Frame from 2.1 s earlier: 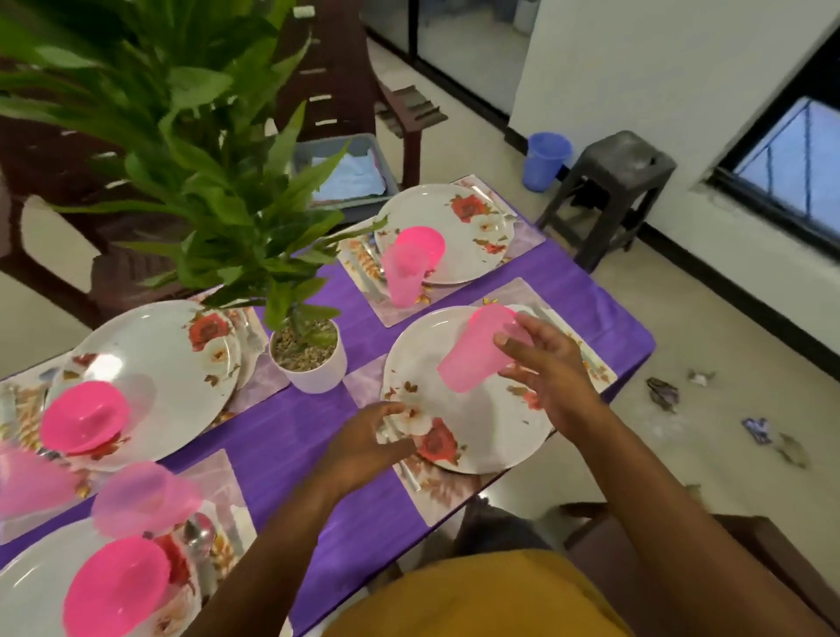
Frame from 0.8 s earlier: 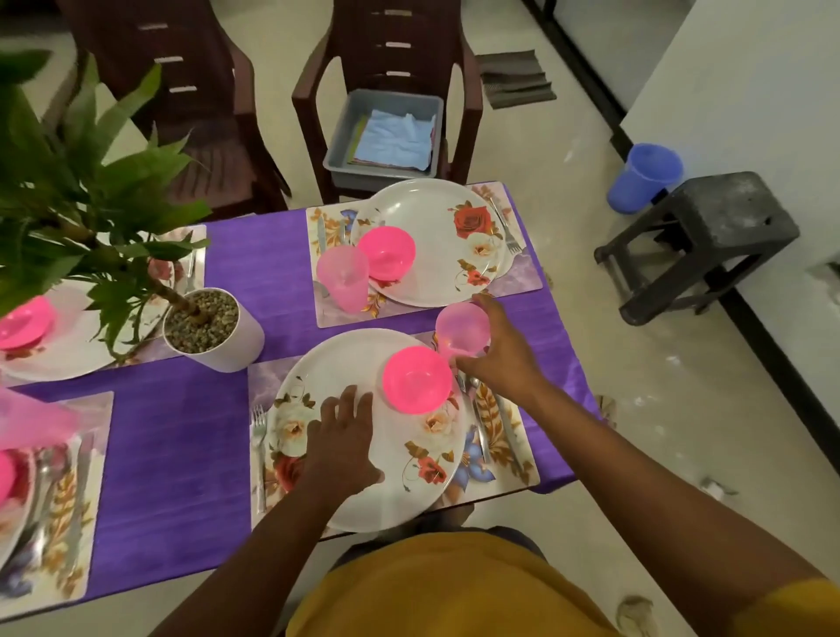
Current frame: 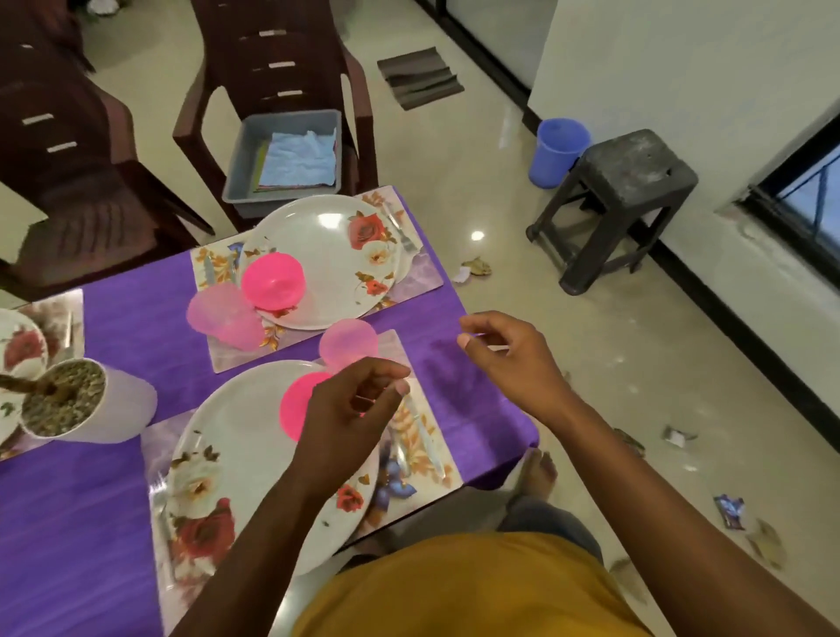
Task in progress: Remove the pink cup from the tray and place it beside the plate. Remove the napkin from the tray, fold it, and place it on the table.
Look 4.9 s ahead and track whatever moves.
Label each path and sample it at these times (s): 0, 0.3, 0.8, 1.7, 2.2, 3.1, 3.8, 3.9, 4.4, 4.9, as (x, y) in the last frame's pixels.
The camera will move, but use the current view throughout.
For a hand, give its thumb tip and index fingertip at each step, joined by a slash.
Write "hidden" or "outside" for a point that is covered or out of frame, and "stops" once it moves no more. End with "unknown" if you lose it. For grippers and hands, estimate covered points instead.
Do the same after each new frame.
left hand: (400, 385)/(405, 375) (518, 343)/(523, 336) (600, 295)/(601, 287) (528, 170)/(533, 165) (449, 120)/(450, 115) (321, 107)/(324, 96) (300, 143)/(296, 148) (299, 153)/(293, 157) (293, 162)/(295, 168) (293, 164)/(298, 168)
right hand: (464, 337)/(461, 323) (580, 295)/(572, 289) (657, 246)/(646, 244) (552, 139)/(545, 140) (475, 81)/(468, 84) (340, 52)/(336, 54) (314, 128)/(312, 132) (310, 135)/(307, 139) (306, 147)/(302, 152) (303, 144)/(305, 148)

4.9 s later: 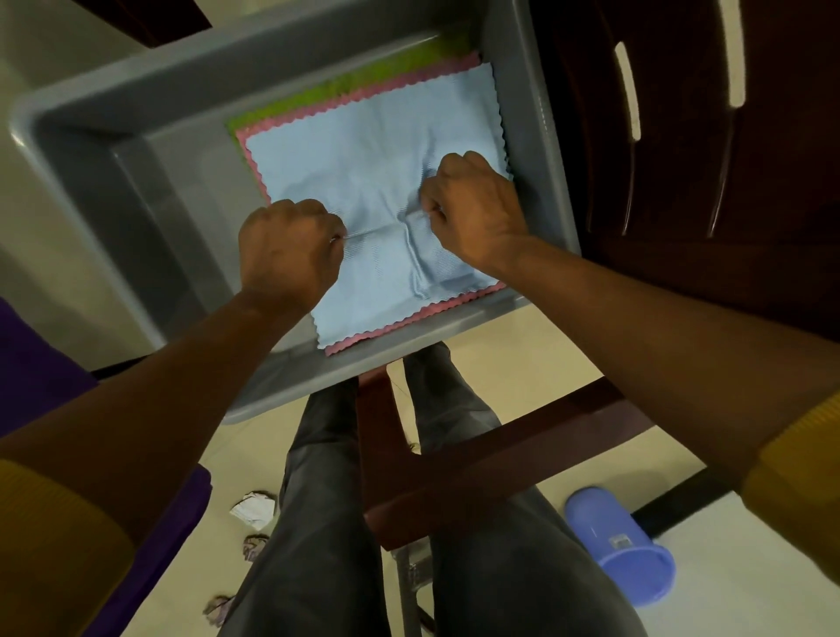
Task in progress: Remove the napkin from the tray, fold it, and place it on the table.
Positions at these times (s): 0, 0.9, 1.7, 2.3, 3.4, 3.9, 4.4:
light blue napkin: (383, 208) (364, 223) outside hidden hidden hidden hidden
left hand: (326, 231)/(335, 236) (257, 233)/(262, 228) unknown
right hand: (444, 205)/(438, 209) (497, 214)/(472, 204) unknown

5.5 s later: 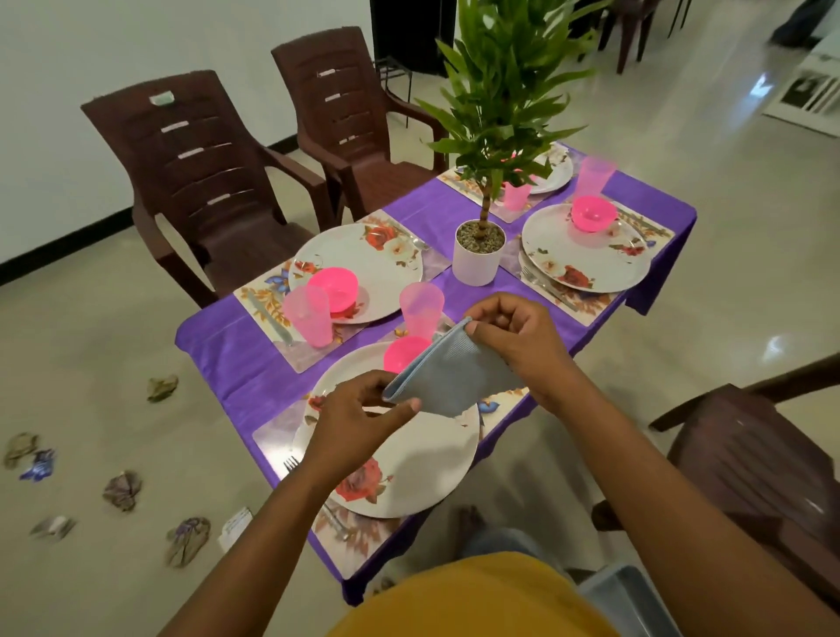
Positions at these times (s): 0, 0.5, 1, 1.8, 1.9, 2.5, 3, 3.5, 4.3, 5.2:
light blue napkin: (450, 372) (497, 324) (525, 304) (533, 308) (535, 311) (516, 337) stops
left hand: (417, 396)/(412, 381) (477, 296)/(484, 282) (514, 297)/(516, 288) (524, 318)/(483, 285) (523, 325)/(476, 282) (524, 352)/(488, 333) (524, 357)/(483, 325) (533, 353)/(492, 312) (528, 359)/(476, 319) (565, 388)/(542, 367)
right hand: (467, 322)/(469, 319) (548, 312)/(535, 304) (530, 282)/(518, 285) (559, 274)/(552, 250) (560, 282)/(547, 250) (539, 321)/(517, 311) (541, 328)/(515, 306) (538, 344)/(498, 310) (548, 340)/(509, 299) (575, 351)/(560, 350)

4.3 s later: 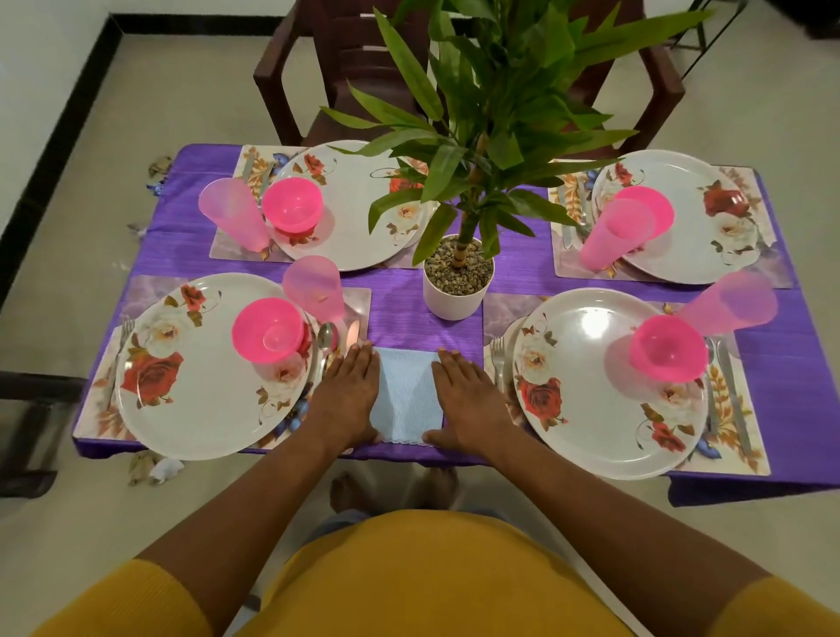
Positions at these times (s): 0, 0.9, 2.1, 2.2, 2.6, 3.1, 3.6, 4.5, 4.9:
left hand: (386, 428)/(376, 345) (380, 489)/(386, 449) outside outside outside outside outside outside outside
right hand: (421, 432)/(434, 355) (431, 470)/(426, 453) outside outside outside outside outside outside outside

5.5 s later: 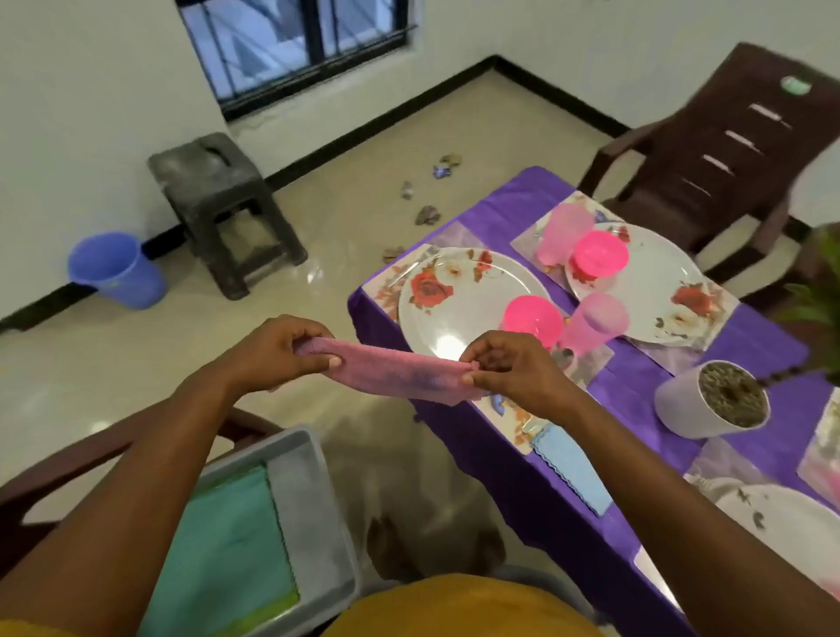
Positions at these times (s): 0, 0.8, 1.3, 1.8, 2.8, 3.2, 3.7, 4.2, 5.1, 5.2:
pink napkin with blue stain: (394, 372) (664, 471) (819, 563) outside outside outside outside outside outside outside
left hand: (335, 364)/(335, 358) (552, 401)/(566, 410) (693, 467)/(687, 472) (734, 475)/(746, 486) (721, 447)/(756, 464) (733, 444)/(746, 443) (772, 456)/(775, 443) outside/(839, 456) (808, 513)/outside (805, 511)/(836, 489)
right hand: (466, 381)/(466, 368) (789, 500)/(786, 473) outside outside outside outside outside outside outside outside

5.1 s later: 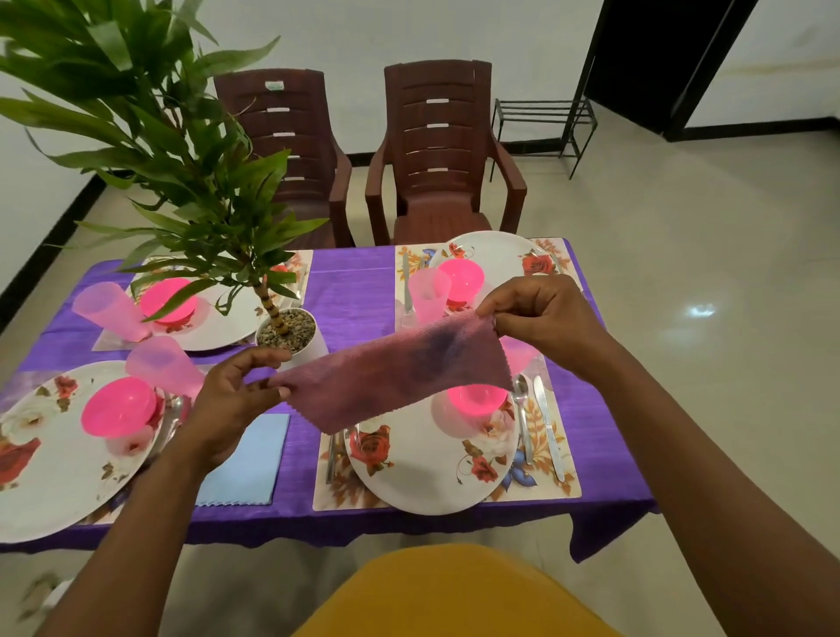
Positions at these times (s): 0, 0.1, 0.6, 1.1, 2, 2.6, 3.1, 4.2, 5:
pink napkin with blue stain: (394, 370) (395, 371) (398, 368) (443, 382) (374, 364) (373, 378) (377, 375) (396, 372) (405, 405)
left hand: (291, 392)/(291, 359) (291, 391)/(290, 363) (283, 376)/(286, 359) (399, 361)/(405, 328) (350, 312)/(356, 307) (323, 320)/(337, 316) (322, 328)/(346, 331) (302, 295)/(377, 332) (383, 355)/(408, 348)
right hand: (495, 317)/(481, 309) (499, 317)/(484, 310) (504, 318)/(484, 312) (420, 317)/(400, 316) (422, 345)/(417, 338) (420, 338)/(433, 330) (432, 335)/(435, 329) (455, 264)/(452, 285) (461, 329)/(429, 343)

